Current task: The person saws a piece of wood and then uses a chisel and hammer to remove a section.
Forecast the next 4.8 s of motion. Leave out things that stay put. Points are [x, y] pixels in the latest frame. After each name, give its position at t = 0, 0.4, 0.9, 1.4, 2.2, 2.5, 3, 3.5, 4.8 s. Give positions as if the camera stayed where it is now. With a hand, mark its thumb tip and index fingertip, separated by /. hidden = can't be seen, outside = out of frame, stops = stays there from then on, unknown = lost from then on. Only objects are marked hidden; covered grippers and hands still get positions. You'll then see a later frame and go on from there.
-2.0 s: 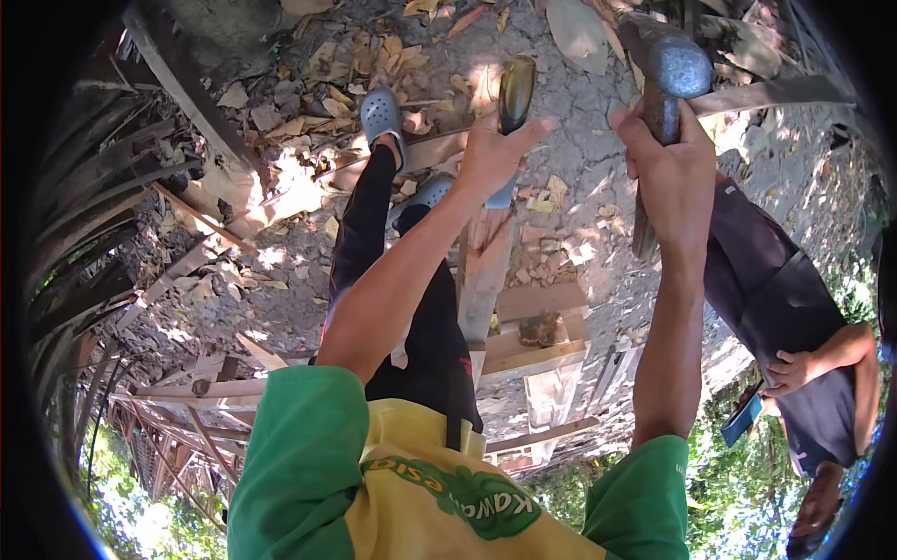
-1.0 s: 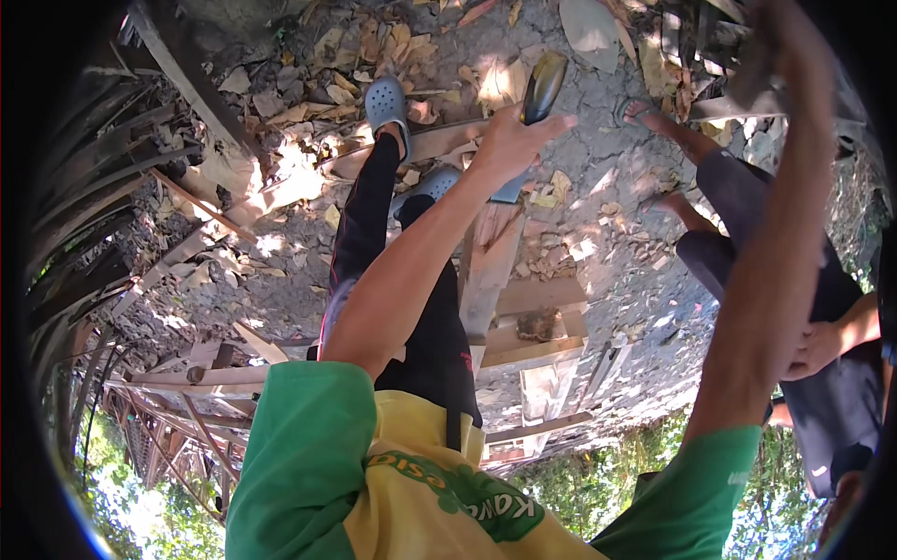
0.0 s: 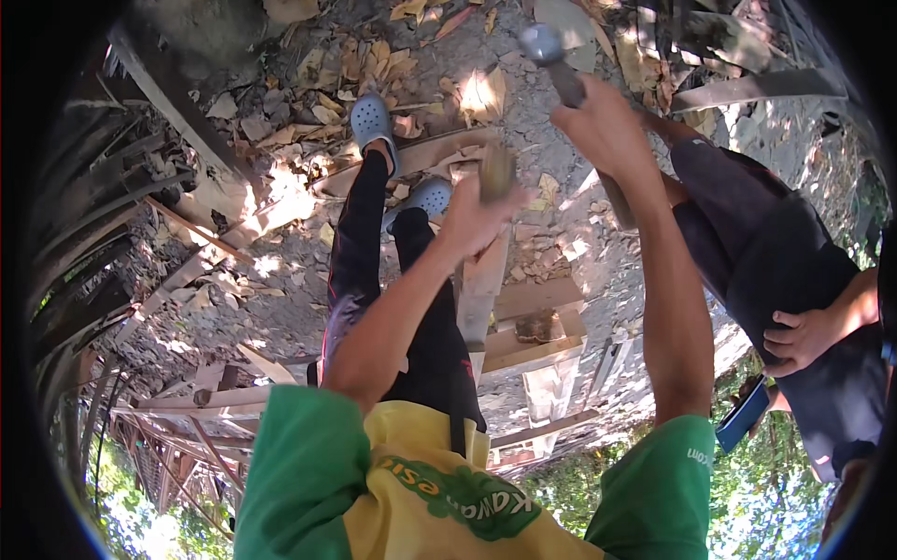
steel-headed hammer with wooden handle: [575, 95] [606, 101] [592, 117] [584, 161] [681, 75] [551, 105] [606, 100] [612, 123] [524, 100]
wide chisel with yellow-black handle: [495, 189] [512, 150] [498, 165] [405, 178] [494, 133] [484, 171] [417, 172] [493, 131] [478, 152]
left hand: [538, 173]/[521, 180] [541, 153]/[523, 161] [515, 163]/[503, 175] [449, 167]/[434, 188] [532, 127]/[511, 137] [518, 170]/[500, 177] [462, 171]/[446, 181] [534, 125]/[515, 138] [509, 149]/[492, 158]
right hand: [554, 109]/[565, 98] [586, 107]/[596, 108] [567, 124]/[575, 125] [559, 168]/[567, 173] [639, 55]/[651, 63] [574, 126]/[581, 115] [584, 109]/[595, 107] [590, 138]/[599, 135] [545, 120]/[552, 99]

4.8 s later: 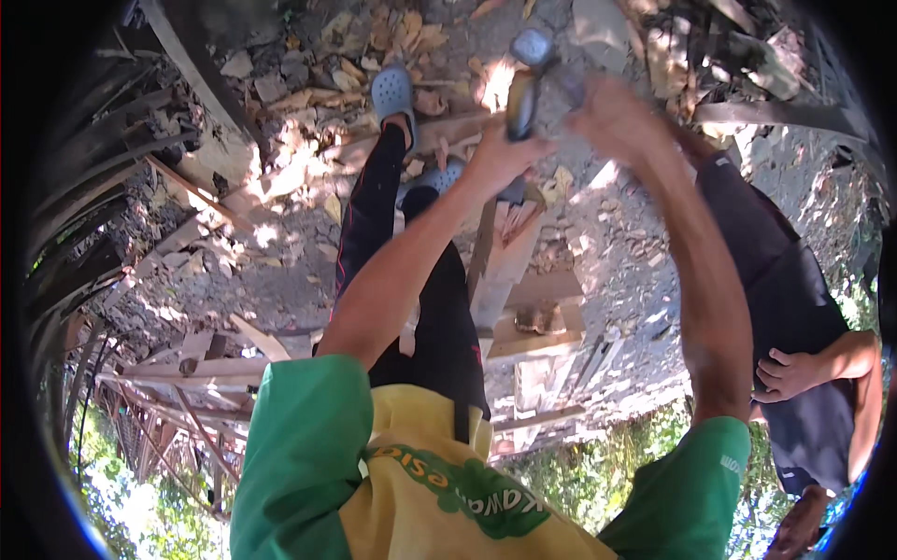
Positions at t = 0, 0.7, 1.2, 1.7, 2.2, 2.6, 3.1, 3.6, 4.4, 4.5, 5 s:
steel-headed hammer with wooden handle: [572, 90] [641, 162] [660, 155] [748, 115] [735, 117] [729, 118] [652, 157] [571, 267] [501, 287] [491, 281] [474, 300]
wide chisel with yellow-black handle: [519, 134] [514, 120] [550, 122] [558, 131] [561, 130] [553, 141] [479, 213] [471, 229] [323, 113] [305, 102] [327, 144]
left hand: [551, 136]/[532, 143] [555, 115]/[534, 128] [591, 119]/[567, 132] [602, 135]/[576, 140] [599, 135]/[575, 143] [587, 148]/[568, 156] [498, 225]/[484, 226] [483, 237]/[479, 215] [343, 132]/[315, 104] [322, 116]/[296, 105] [319, 159]/[308, 153]
right hand: [591, 114]/[598, 94] [620, 165]/[630, 163] [640, 161]/[648, 161] [714, 93]/[719, 98] unknown

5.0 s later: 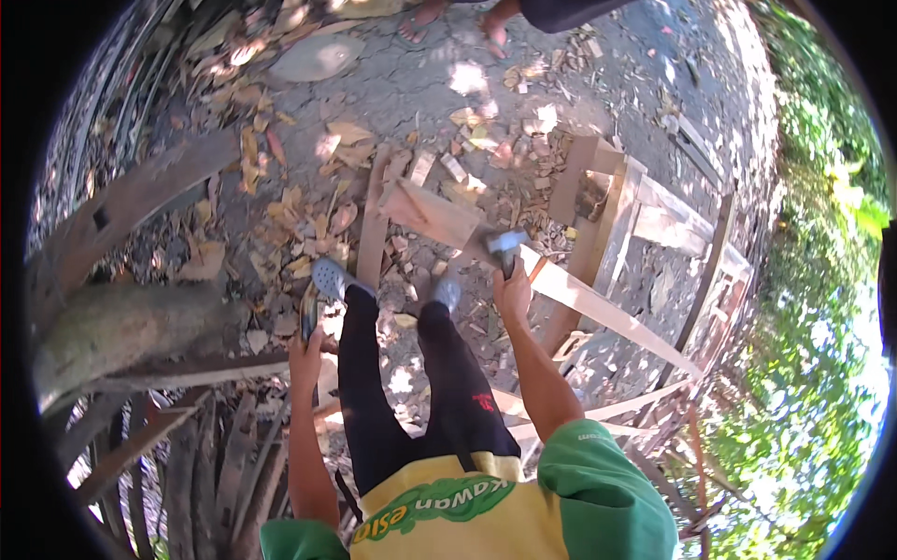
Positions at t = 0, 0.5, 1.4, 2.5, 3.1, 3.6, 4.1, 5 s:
wide chisel with yellow-black handle: [308, 316] [352, 328] [605, 313] stops
hand saw with wooden handle: hidden [617, 350] [609, 355] [601, 425] [516, 301] [492, 273] [483, 284] [497, 289]
left hand: [320, 325]/[319, 328] [352, 318]/[340, 312] [594, 313]/[608, 303] [537, 343]/[549, 321] [347, 264]/[333, 261] [400, 180]/[370, 176] [371, 218]/[341, 215] [377, 176]/[375, 182]
right hand: [500, 266]/[517, 251] [501, 290]/[522, 269] [551, 331]/[557, 331] [551, 435]/[565, 423] [541, 383]/[555, 345] [522, 375]/[537, 329] [521, 376]/[532, 335] [534, 367]/[538, 330]

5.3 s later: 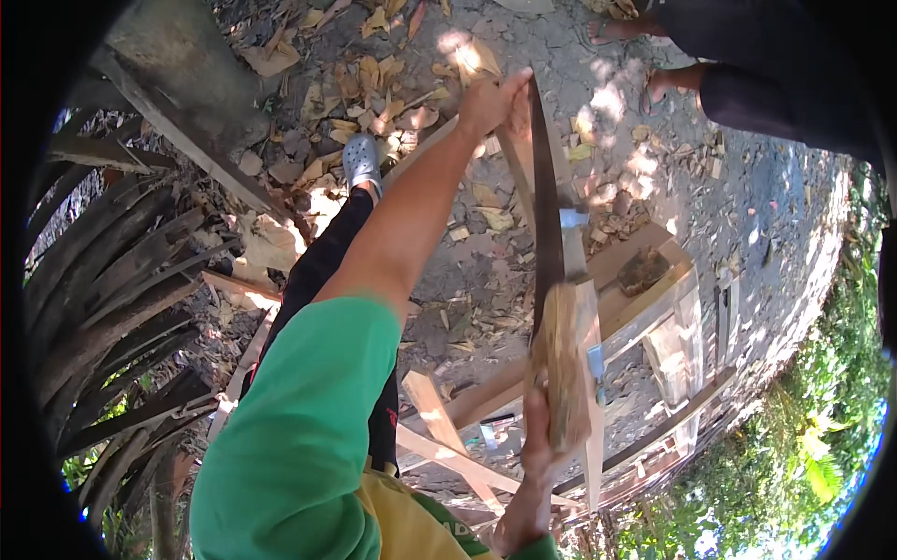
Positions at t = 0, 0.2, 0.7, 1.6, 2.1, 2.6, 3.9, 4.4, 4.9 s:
hand saw with wooden handle: [551, 266] [547, 195] [551, 259] [555, 255] [554, 237] [552, 216] [543, 100] [538, 96] [542, 121]
left hand: [529, 69]/[514, 101] [529, 69]/[515, 94] [527, 71]/[511, 100] [525, 70]/[509, 92] [509, 68]/[501, 85] [511, 73]/[505, 82] [510, 83]/[504, 89] [493, 92]/[487, 93] [492, 91]/[485, 86]
right hand: [531, 387]/[565, 353] [544, 272]/[576, 242] [539, 353]/[559, 328] [550, 334]/[559, 312] [549, 337]/[566, 314] [547, 298]/[558, 281] [547, 205]/[553, 210] [533, 184]/[558, 160] [551, 233]/[573, 197]

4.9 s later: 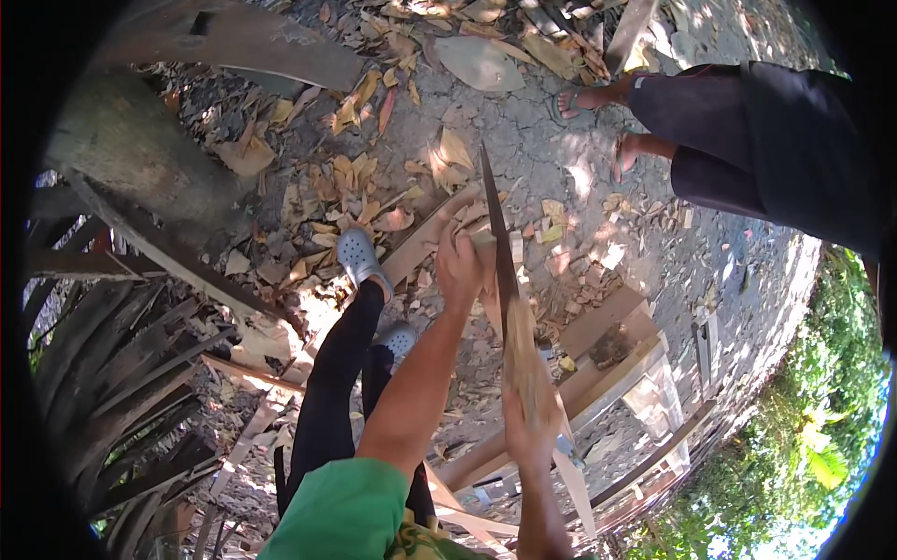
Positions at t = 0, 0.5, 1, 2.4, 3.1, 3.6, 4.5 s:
hand saw with wooden handle: [509, 287] [506, 251] [504, 233] [518, 340] [508, 260] [504, 244] [509, 255]
left hand: [463, 231]/[456, 217] [462, 226]/[457, 212] [469, 226]/[468, 227] [467, 219]/[471, 221] [466, 218]/[466, 220] stops
right hand: [514, 397]/[534, 361] [510, 359]/[517, 344] [513, 331]/[517, 324] [512, 411]/[526, 405] [514, 367]/[519, 359] [511, 347]/[516, 340] [512, 360]/[522, 347]

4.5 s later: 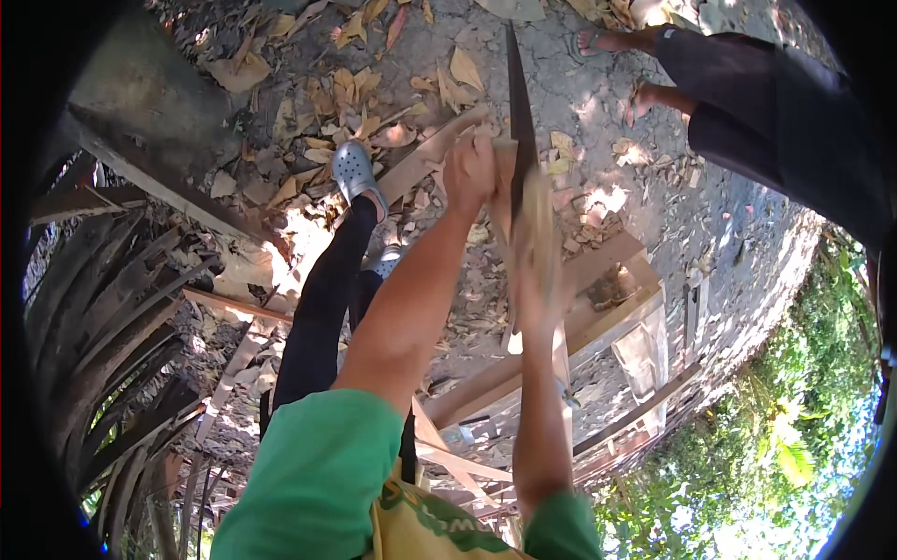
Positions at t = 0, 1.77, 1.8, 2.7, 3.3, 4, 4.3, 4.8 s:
hand saw with wooden handle: [527, 165] [531, 329] [530, 343] [528, 231] [530, 332] [528, 242] [533, 313] [528, 304]
right hand: [524, 279]/[533, 267] [522, 392]/[540, 365] [518, 401]/[534, 375] [524, 331]/[536, 314] [522, 429]/[531, 409] [521, 355]/[529, 343] [518, 391]/[534, 378] [520, 395]/[530, 377]

